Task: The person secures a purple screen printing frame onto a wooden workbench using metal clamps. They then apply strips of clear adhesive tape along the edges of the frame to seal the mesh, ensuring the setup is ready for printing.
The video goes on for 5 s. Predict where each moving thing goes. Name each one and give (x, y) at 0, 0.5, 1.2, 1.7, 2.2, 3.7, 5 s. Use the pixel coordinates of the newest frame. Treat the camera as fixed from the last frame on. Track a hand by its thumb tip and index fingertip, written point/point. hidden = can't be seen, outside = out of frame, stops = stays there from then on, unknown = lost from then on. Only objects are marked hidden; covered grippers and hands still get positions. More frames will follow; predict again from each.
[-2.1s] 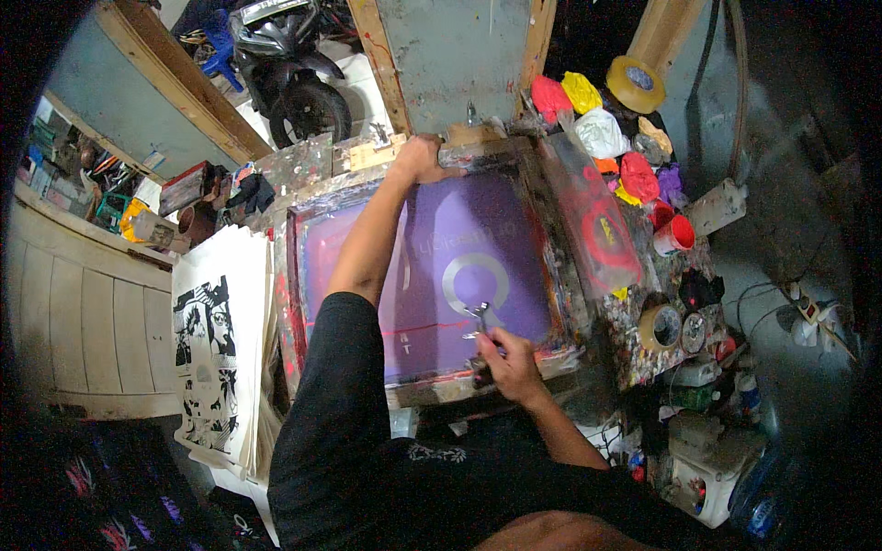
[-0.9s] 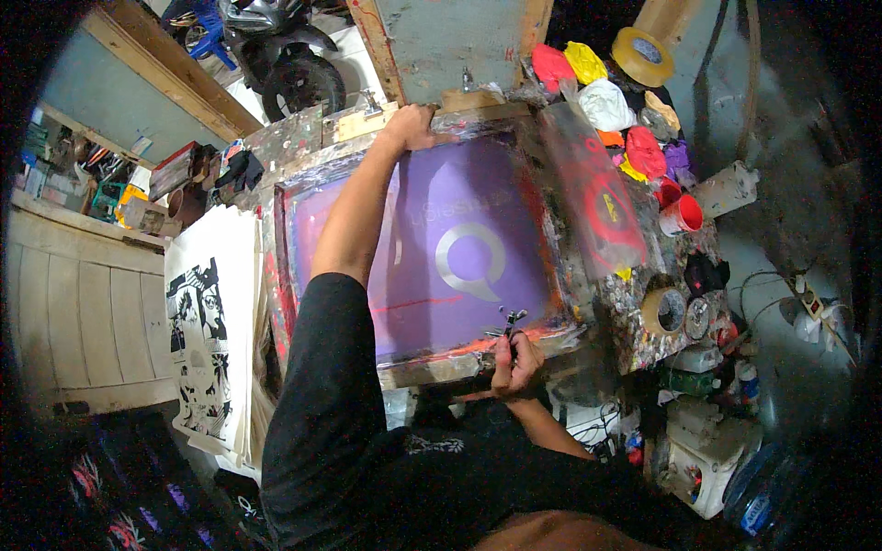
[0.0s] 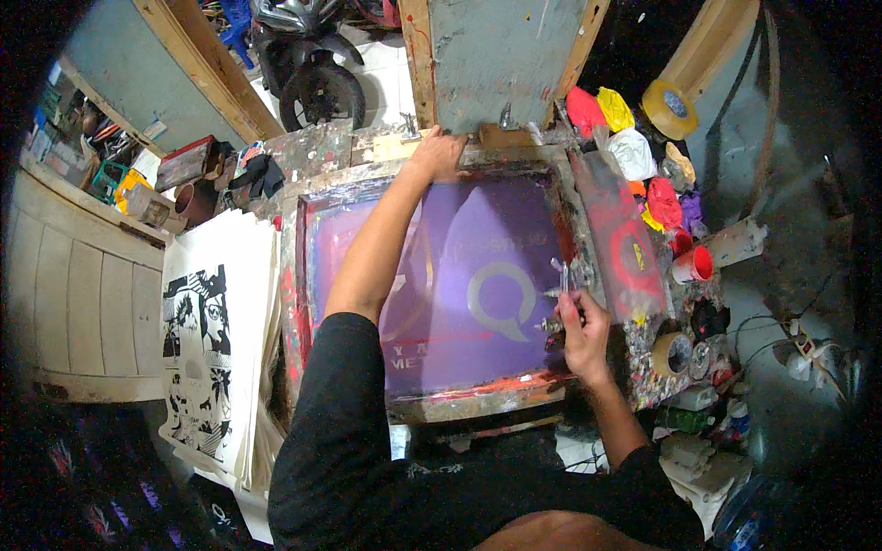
metal screw clamp: (560, 292) (524, 209) (477, 147) (468, 148) (472, 147) (474, 155) (467, 158)
left hand: (467, 173)/(460, 145) (466, 176)/(450, 154) (473, 170)/(461, 125) (463, 157)/(461, 143) (464, 158)/(463, 143) (458, 167)/(467, 147) (458, 172)/(448, 143)
right hand: (563, 297)/(562, 309) (526, 197)/(530, 211) (471, 123)/(487, 133) (464, 134)/(489, 106) (462, 127)/(481, 130) (476, 113)/(488, 123) (464, 131)/(477, 134)

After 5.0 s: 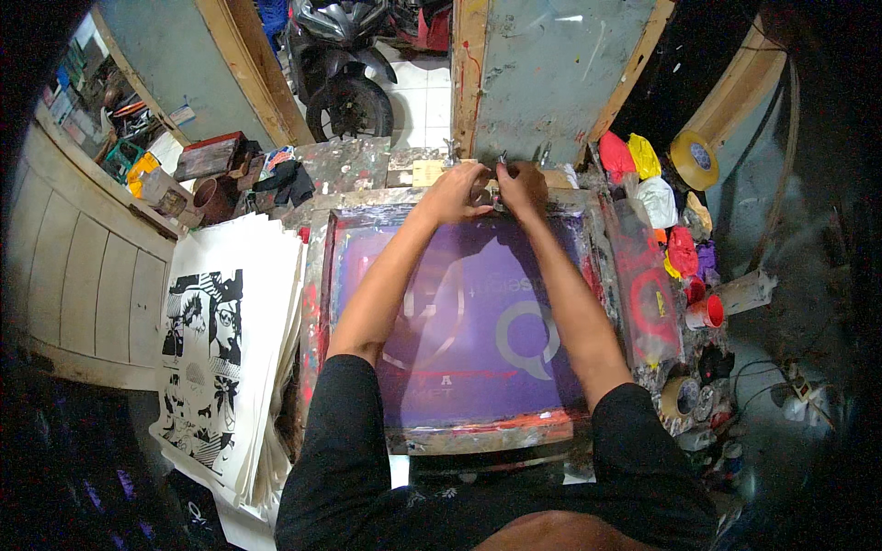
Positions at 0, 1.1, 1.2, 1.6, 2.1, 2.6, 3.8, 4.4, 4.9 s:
left hand: (490, 207)/(483, 176) (490, 207)/(486, 178) (490, 207)/(487, 178) (487, 206)/(485, 170) (482, 206)/(486, 166) (484, 205)/(497, 168) (484, 211)/(500, 178) stops
right hand: (497, 165)/(509, 170) (498, 155)/(511, 160) (498, 156)/(511, 160) (497, 155)/(507, 157) (491, 154)/(499, 155) (492, 155)/(495, 156) (479, 154)/(484, 150) (484, 159)/(499, 172) (488, 158)/(509, 170)

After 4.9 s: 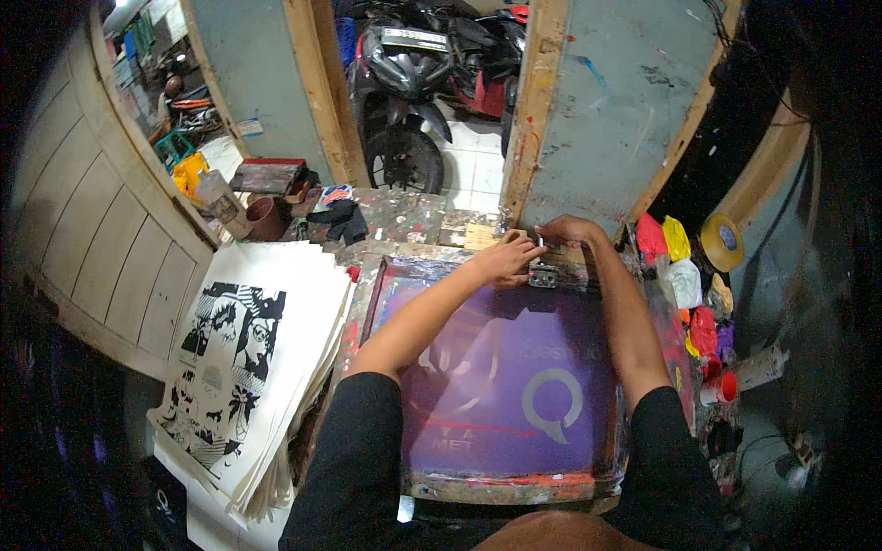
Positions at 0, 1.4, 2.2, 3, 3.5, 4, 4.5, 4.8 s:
left hand: (530, 279)/(548, 247) (544, 284)/(558, 252) (504, 432)/(509, 375) outside/(312, 536) outside/(280, 544) (302, 529)/(295, 523) (326, 481)/(331, 465) (321, 486)/(329, 473)
right hand: (537, 231)/(554, 244) (552, 238)/(560, 234) (536, 477)/(549, 440) outside outside (340, 509)/(337, 492) (345, 500)/(333, 488) (346, 527)/(324, 517)

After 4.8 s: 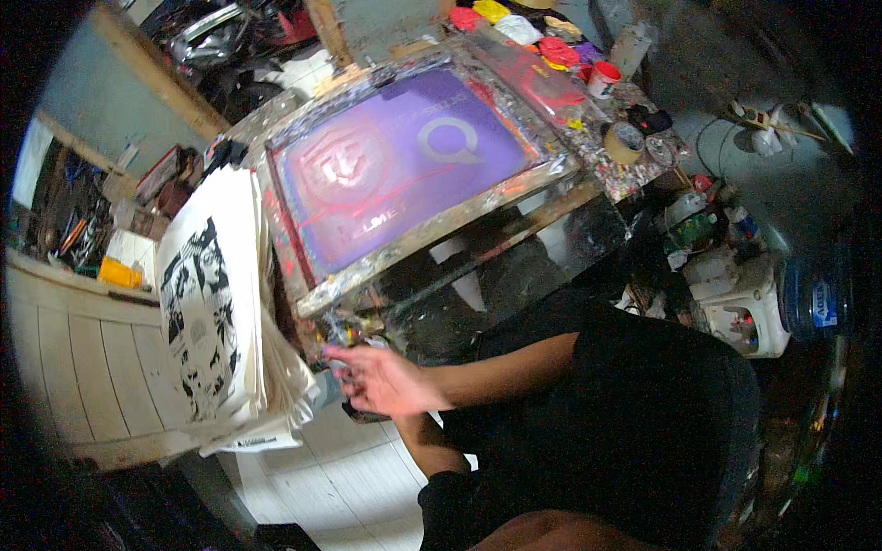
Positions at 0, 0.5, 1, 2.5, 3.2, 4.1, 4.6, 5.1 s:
roll of clear adhesive tape: (624, 142) (624, 142) (576, 143) (406, 267) (378, 240) (349, 256) (349, 255) (344, 265)
left hand: (339, 374)/(334, 355) (377, 396)/(388, 401) (506, 240)/(499, 176) (433, 325)/(428, 298) (418, 278)/(410, 268) (384, 261)/(367, 268) (384, 265)/(364, 271) (367, 259)/(357, 277)
right hand: (350, 354)/(331, 364) (629, 155)/(638, 123) (579, 181)/(572, 116) (413, 242)/(405, 236) (393, 208)/(381, 202) (375, 199)/(359, 194) (369, 221)/(363, 222) (364, 211)/(362, 213)

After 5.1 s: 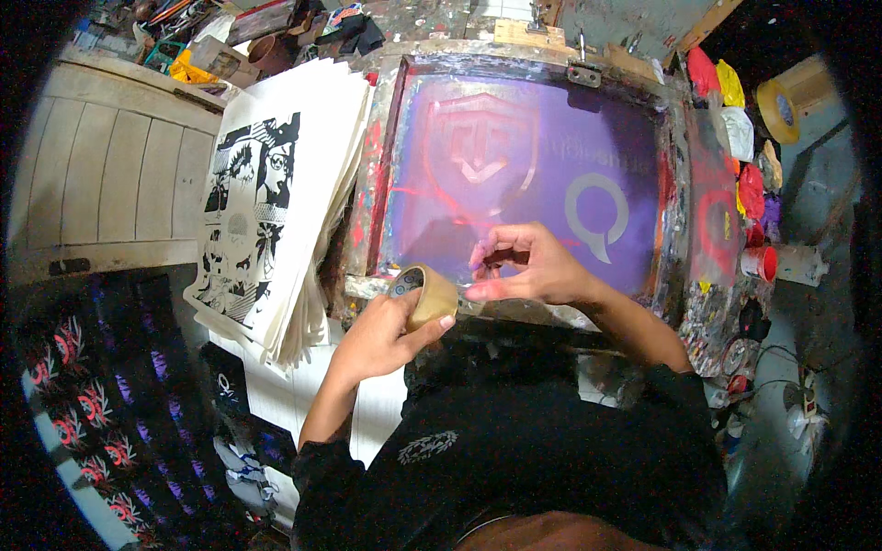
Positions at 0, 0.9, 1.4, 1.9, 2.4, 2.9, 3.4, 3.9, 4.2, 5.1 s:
roll of clear adhesive tape: (423, 300) (281, 385) (283, 506) (408, 343) (416, 338) stops
strip of clear tape: hidden (552, 421) (564, 504) (691, 331) (553, 225) (525, 169) (525, 181) (525, 183) (527, 183) (529, 190)
left hand: (447, 320)/(428, 311) (356, 467)/(323, 440) outside (439, 356)/(442, 347) (541, 287)/(515, 237) (526, 259)/(520, 257) (525, 262)/(516, 270) (524, 264)/(515, 273) (523, 265)/(504, 272) (545, 295)/(532, 291)
right hand: (477, 279)/(475, 270) (809, 234)/(804, 215) (765, 268)/(767, 277) (748, 278)/(760, 251) (603, 122)/(580, 98) (535, 85)/(521, 75) (528, 93)/(522, 86) (525, 97)/(521, 90) (528, 100)/(523, 91) (531, 113)/(516, 103)

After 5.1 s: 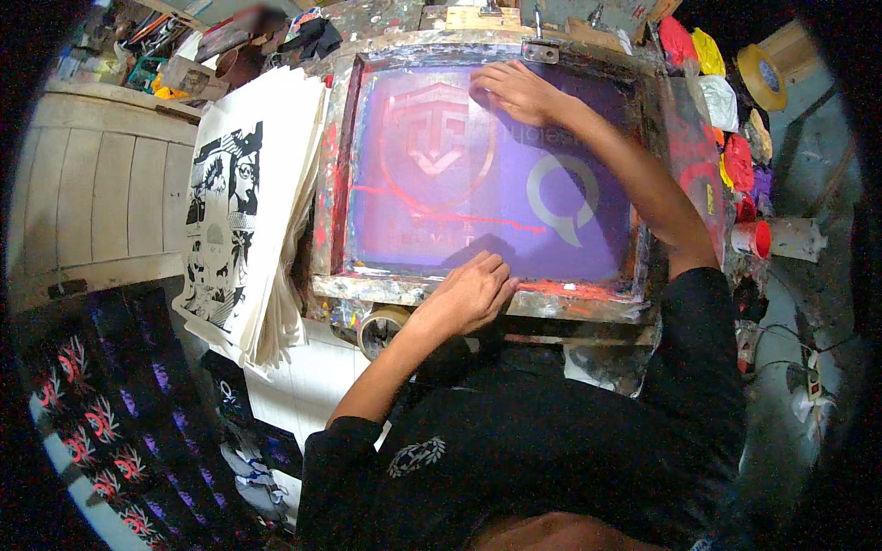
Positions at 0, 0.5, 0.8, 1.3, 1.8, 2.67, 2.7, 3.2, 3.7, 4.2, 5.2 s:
roll of clear adhesive tape: (386, 335) (386, 335) (388, 333) (337, 342) (340, 324) (387, 335) (381, 335) (263, 369) (208, 472) (216, 475) (299, 385)
strip of clear tape: hidden hidden hidden hidden hidden (425, 261) (421, 251) (444, 231) (515, 530) (488, 488) (336, 242)
left hand: (513, 284)/(500, 280) (415, 363)/(398, 338) (404, 357)/(405, 343) (362, 378)/(362, 359) (367, 356)/(362, 354) (394, 337)/(382, 328) (391, 333)/(379, 323) (293, 387)/(289, 378) (300, 548)/(279, 527) (304, 529)/(285, 517) (517, 205)/(425, 133)
right hand: (493, 97)/(477, 89) (467, 313)/(438, 268) (433, 357)/(412, 311) (420, 327)/(420, 317) (448, 289)/(425, 271) (446, 223)/(449, 222) (445, 203)/(449, 202) (628, 64)/(630, 57) (831, 289)/(828, 300) (682, 211)/(686, 210) (365, 121)/(379, 92)

